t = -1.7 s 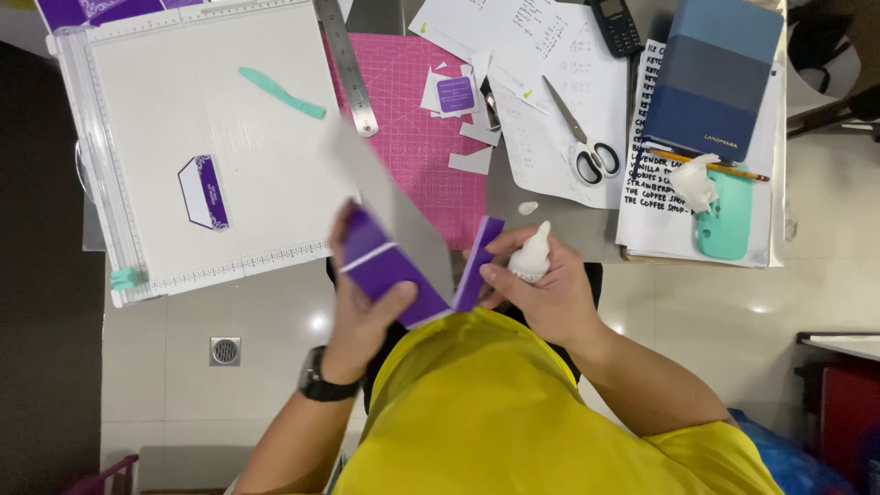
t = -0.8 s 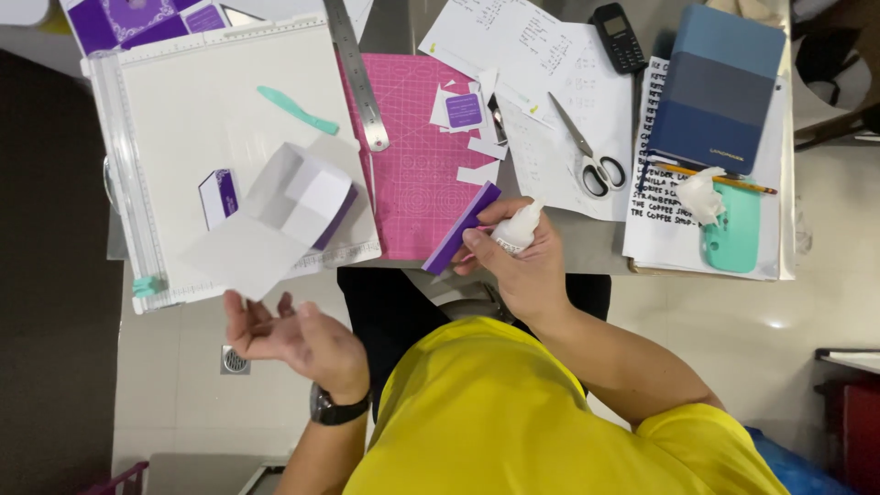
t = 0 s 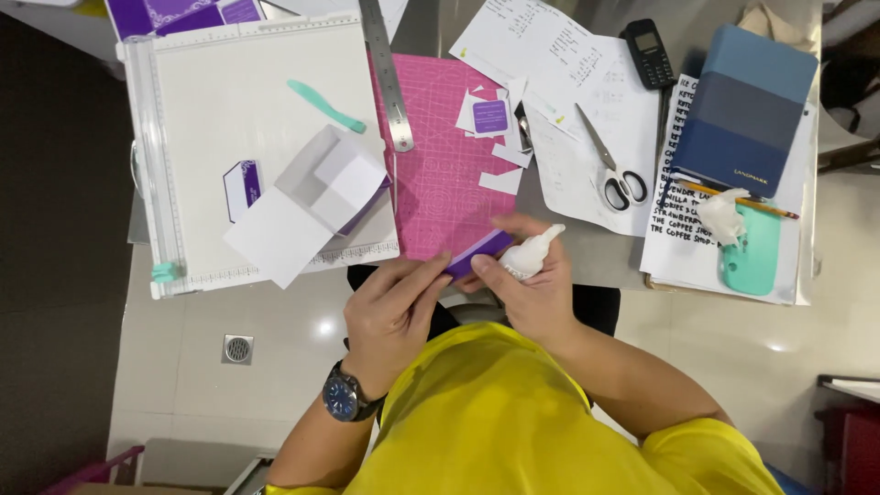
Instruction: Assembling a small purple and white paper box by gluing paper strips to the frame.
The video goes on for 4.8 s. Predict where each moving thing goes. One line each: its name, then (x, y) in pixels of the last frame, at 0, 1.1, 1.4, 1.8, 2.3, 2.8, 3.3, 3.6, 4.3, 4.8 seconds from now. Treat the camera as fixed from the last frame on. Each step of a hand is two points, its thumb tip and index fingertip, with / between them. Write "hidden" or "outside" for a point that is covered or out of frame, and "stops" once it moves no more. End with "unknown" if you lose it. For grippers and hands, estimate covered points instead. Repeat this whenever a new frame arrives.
purple paper strip: (474, 256) (457, 259) (465, 257) (469, 259) (464, 259) (467, 260) (476, 253) stops
white glue bottle: (529, 253) (574, 254) (574, 296) (555, 308) (545, 314) (552, 245) (544, 232) (552, 234) (592, 300) (586, 301)
left hand: (446, 275)/(448, 257) (445, 250)/(443, 206) (452, 247)/(448, 194) (459, 250)/(454, 195) (453, 248)/(451, 197) (453, 248)/(451, 197) (463, 244)/(453, 191) (470, 239)/(459, 188) stops
right hand: (477, 261)/(495, 222) (561, 274)/(577, 235) (559, 320)/(556, 274) (526, 320)/(521, 279) (518, 327)/(516, 288) (567, 235)/(529, 223) (564, 203)/(520, 216) (568, 208)/(520, 217) (578, 321)/(573, 273) (565, 324)/(560, 275)

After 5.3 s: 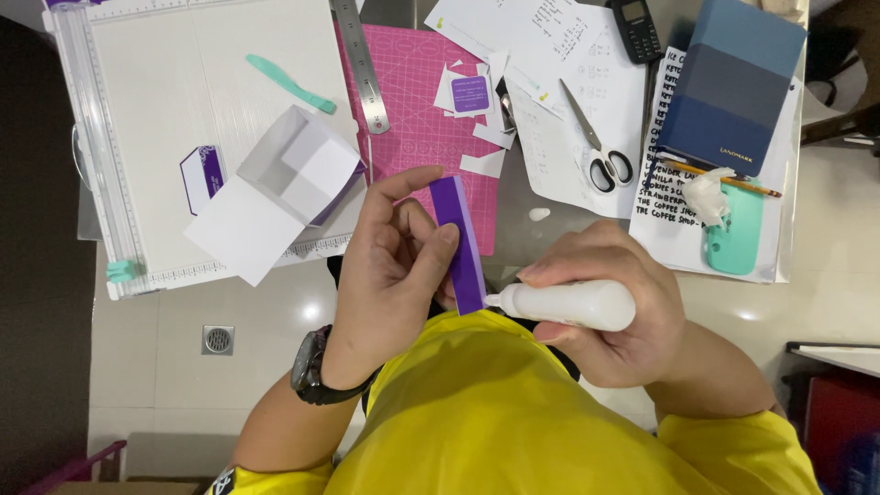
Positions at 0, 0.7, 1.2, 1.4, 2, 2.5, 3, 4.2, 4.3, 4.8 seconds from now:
purple paper strip: (458, 245) (457, 239) (464, 242) (468, 250) (481, 271) (489, 288) (495, 303) (406, 245) (391, 246) (348, 254)
white glue bottle: (567, 304) (568, 301) (568, 283) (570, 279) (580, 266) (588, 248) (597, 226) (606, 226) stops
left hand: (452, 229)/(440, 179) (449, 222)/(440, 172) (457, 227)/(448, 174) (461, 233)/(454, 180) (473, 255)/(469, 201) (482, 272)/(479, 216) (491, 286)/(489, 232) (391, 237)/(375, 193) (375, 239)/(357, 196) (330, 249)/(302, 208)
right hand: (542, 333)/(539, 273) (542, 327)/(540, 271) (541, 311)/(540, 253) (543, 305)/(546, 246) (552, 289)/(560, 234) (560, 271)/(568, 215) (567, 249)/(581, 197) (596, 245)/(671, 246) (602, 276)/(660, 280) (484, 184)/(488, 163)

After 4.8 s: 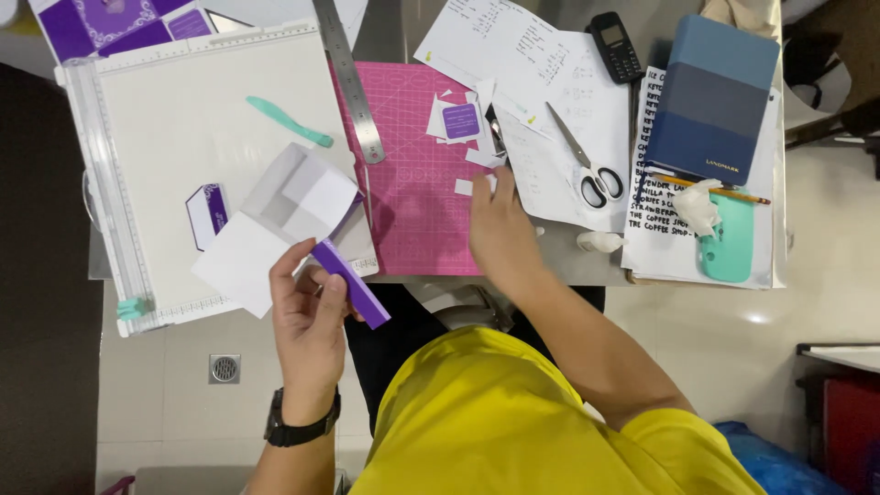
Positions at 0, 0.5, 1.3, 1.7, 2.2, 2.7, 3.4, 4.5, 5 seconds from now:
purple paper strip: (351, 283) (367, 279) (404, 292) (404, 292) (405, 293) (408, 295) (416, 302) (418, 313) (418, 320)
white paper scrap: (469, 187) (465, 189) (452, 353) (448, 358) (460, 356) (459, 359) (454, 360) (462, 390) (468, 396)
left hand: (333, 279)/(305, 242) (352, 271)/(324, 230) (394, 282)/(376, 233) (395, 283)/(378, 234) (398, 280)/(384, 239) (400, 283)/(387, 242) (407, 290)/(398, 240) (412, 296)/(408, 255) (412, 302)/(410, 260)
right hand: (479, 208)/(482, 187) (466, 191)/(473, 184) (450, 348)/(441, 353) (453, 365)/(440, 359) (464, 355)/(451, 348) (462, 356)/(452, 356) (458, 364)/(443, 364) (469, 387)/(455, 386) (468, 392)/(464, 394)

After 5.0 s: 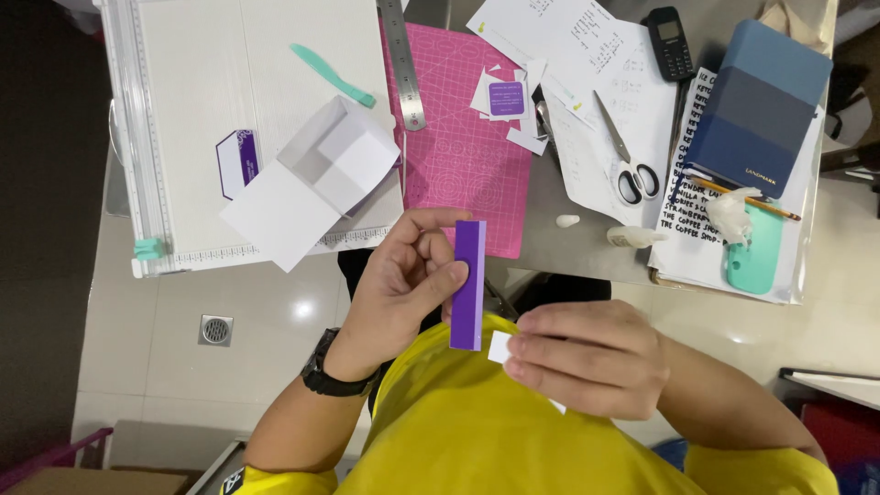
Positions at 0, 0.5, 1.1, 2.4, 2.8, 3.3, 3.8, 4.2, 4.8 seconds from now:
purple paper strip: (467, 285) (471, 294) (471, 306) (475, 323) (478, 326) (483, 326) (486, 335) (488, 335) (489, 327)
white paper scrap: (517, 364) (498, 359) (496, 328) (505, 307) (512, 292) (542, 294) (529, 297) (561, 280) (531, 332)
left hand: (464, 266)/(465, 223) (468, 275)/(471, 230) (469, 286)/(477, 240) (475, 302)/(485, 256) (480, 305)/(491, 261) (485, 309)/(498, 262) (494, 315)/(506, 270) (493, 316)/(504, 271) (492, 306)/(508, 262)
right hand: (517, 361)/(515, 362) (508, 368)/(499, 366) (514, 339)/(502, 337) (527, 324)/(510, 317) (533, 302)/(520, 301) (549, 303)/(547, 301) (546, 305)/(535, 307) (568, 288)/(563, 284) (550, 347)/(538, 342)

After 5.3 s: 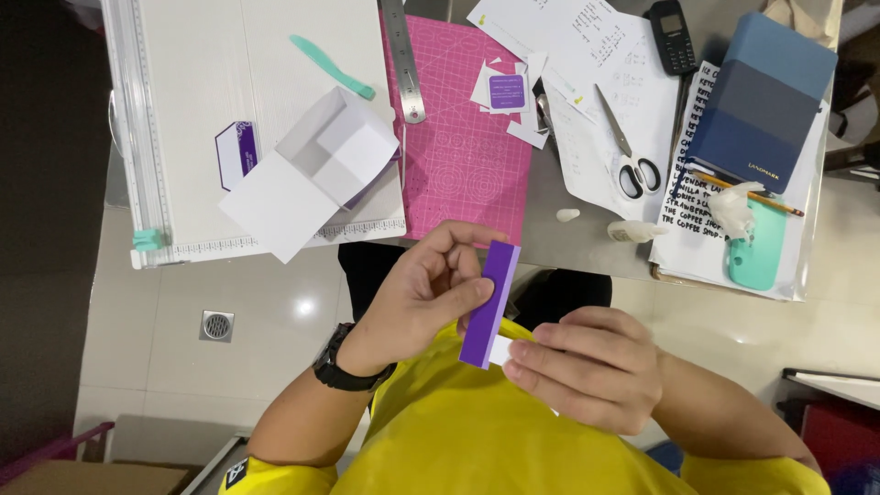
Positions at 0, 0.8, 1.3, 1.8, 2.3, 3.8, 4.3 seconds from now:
purple paper strip: (490, 304) (492, 306) (491, 308) (489, 306) (410, 283) (457, 245) (469, 296)
white paper scrap: (509, 355) (510, 363) (511, 380) (512, 404) (587, 275) (514, 144) (514, 144)
left hand: (490, 283)/(503, 243) (493, 285)/(506, 246) (492, 287)/(505, 245) (490, 283)/(502, 242) (400, 264)/(406, 223) (450, 235)/(442, 191) (467, 280)/(457, 237)
right hand: (526, 371)/(511, 368) (530, 374)/(513, 375) (531, 385)/(515, 391) (547, 403)/(516, 412) (578, 269)/(585, 263) (518, 275)/(513, 265) (492, 237)/(455, 239)

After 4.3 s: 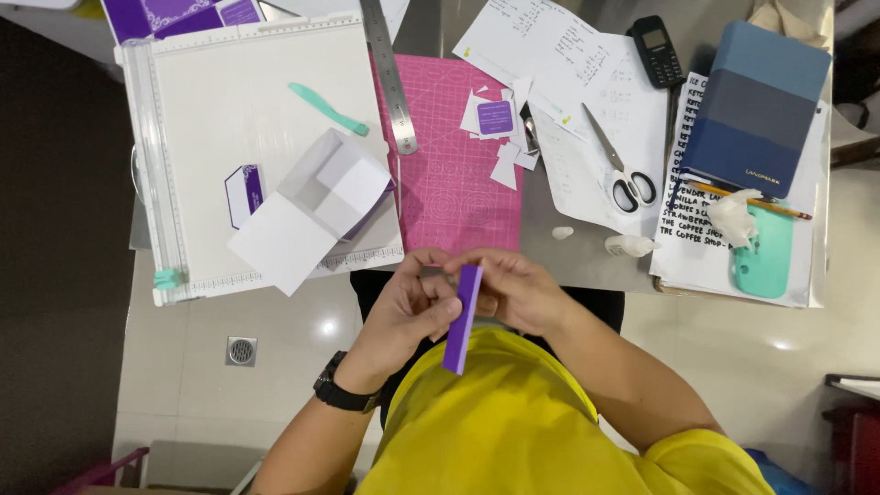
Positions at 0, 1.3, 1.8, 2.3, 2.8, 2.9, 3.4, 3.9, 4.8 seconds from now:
purple and white paper box: (320, 201) (320, 201) (332, 207) (439, 381) (476, 366) (475, 369) (484, 361) (484, 353) (483, 344)
purple paper strip: (463, 319) (385, 179) (436, 135) (505, 316) (539, 359) (535, 363) (537, 345) (517, 348) (513, 351)
left hand: (459, 304)/(450, 262) (333, 264)/(224, 231) (338, 244)/(334, 240) (416, 360)/(408, 364) (498, 443)/(466, 329) (506, 450)/(465, 322) (511, 428)/(474, 315) (513, 423)/(478, 354) (512, 408)/(489, 350)
right hand: (483, 261)/(449, 264) (400, 201)/(406, 97) (440, 147)/(433, 127) (514, 314)/(505, 308) (546, 359)/(542, 351) (541, 363)/(541, 358) (541, 349)/(550, 316) (516, 353)/(524, 341) (511, 354)/(515, 341)

